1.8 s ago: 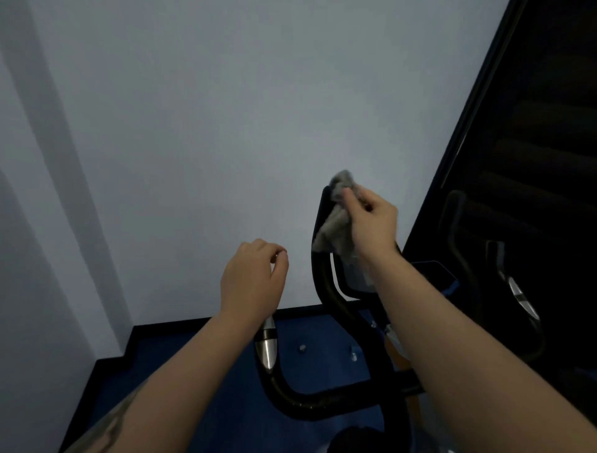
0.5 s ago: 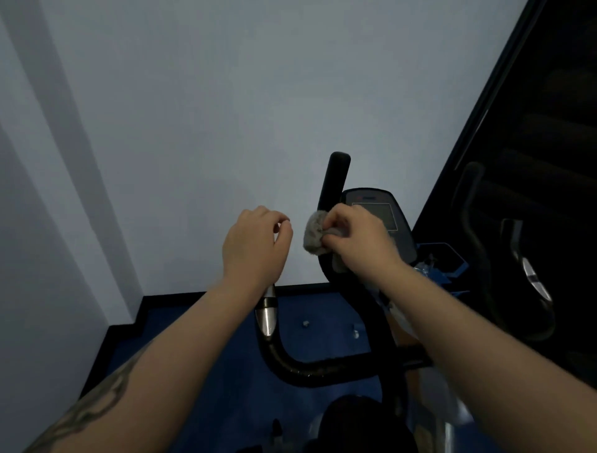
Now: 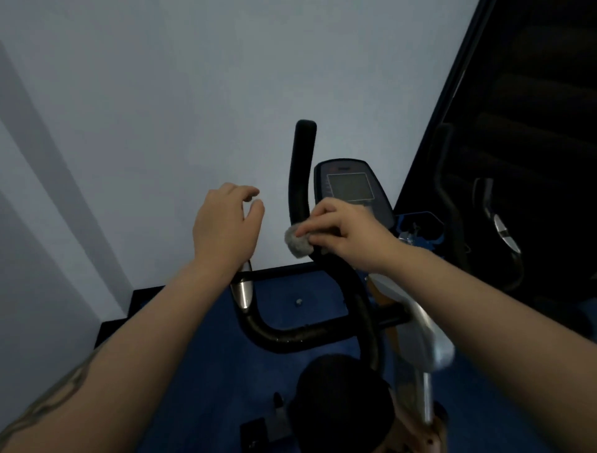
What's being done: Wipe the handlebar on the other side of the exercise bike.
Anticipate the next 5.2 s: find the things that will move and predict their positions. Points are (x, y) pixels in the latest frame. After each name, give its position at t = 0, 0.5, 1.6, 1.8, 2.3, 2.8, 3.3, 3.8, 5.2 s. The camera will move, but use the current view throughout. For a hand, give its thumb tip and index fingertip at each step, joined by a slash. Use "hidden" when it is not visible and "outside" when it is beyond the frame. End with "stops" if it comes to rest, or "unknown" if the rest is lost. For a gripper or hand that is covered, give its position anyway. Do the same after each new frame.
gray cleaning rag: (298, 242) (360, 336) (385, 289) (418, 342) (335, 332) (291, 349) (246, 355) (221, 294) (221, 196)
left hand: (255, 196)/(257, 188) (330, 312)/(332, 287) (332, 329)/(330, 304) (331, 328)/(330, 304) (254, 322)/(260, 294) (241, 296)/(246, 273) (228, 269)/(242, 253) (212, 225)/(224, 200) (203, 188)/(228, 176)
right hand: (309, 237)/(296, 232) (375, 340)/(360, 331) (387, 297)/(375, 293) (394, 305)/(394, 294) (345, 324)/(321, 308) (297, 343)/(281, 313) (251, 334)/(258, 308) (213, 291)/(245, 279) (219, 200)/(236, 180)

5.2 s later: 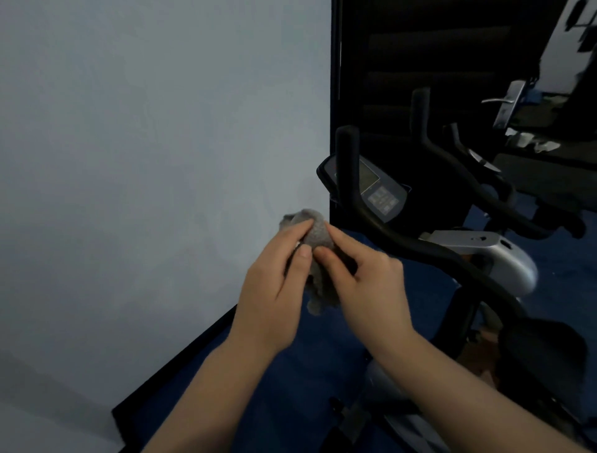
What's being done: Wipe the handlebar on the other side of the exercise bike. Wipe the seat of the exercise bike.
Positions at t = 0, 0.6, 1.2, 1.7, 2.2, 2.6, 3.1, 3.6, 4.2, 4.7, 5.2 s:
gray cleaning rag: (315, 245) (326, 280) (345, 311) (413, 366) (447, 305) (473, 406) outside hidden hidden hidden hidden
left hand: (304, 246)/(315, 219) (304, 257)/(316, 227) (321, 271)/(323, 234) (397, 326)/(375, 280) (447, 375)/(403, 319) outside/(400, 413) outside unknown
right hand: (319, 249)/(320, 219) (341, 259)/(338, 235) (323, 275)/(322, 244) (402, 364)/(382, 310) (477, 319)/(449, 306) (464, 395)/(448, 364) outside unknown

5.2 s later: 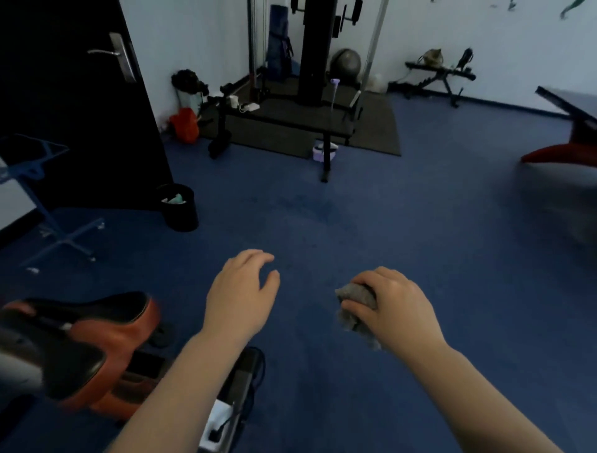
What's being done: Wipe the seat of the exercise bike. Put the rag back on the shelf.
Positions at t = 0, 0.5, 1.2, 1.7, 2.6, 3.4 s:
gray cleaning rag: (355, 306) (344, 197) (252, 134) (190, 110) (71, 90) (15, 115)
left hand: (276, 267)/(274, 252) (255, 206)/(249, 200) (190, 165)/(180, 165) (148, 125)/(139, 125) (17, 94)/(8, 95) outside
right hand: (344, 300)/(352, 294) (336, 190)/(339, 189) (242, 130)/(243, 129) (181, 106)/(181, 105) (61, 89)/(61, 88) (12, 113)/(8, 112)

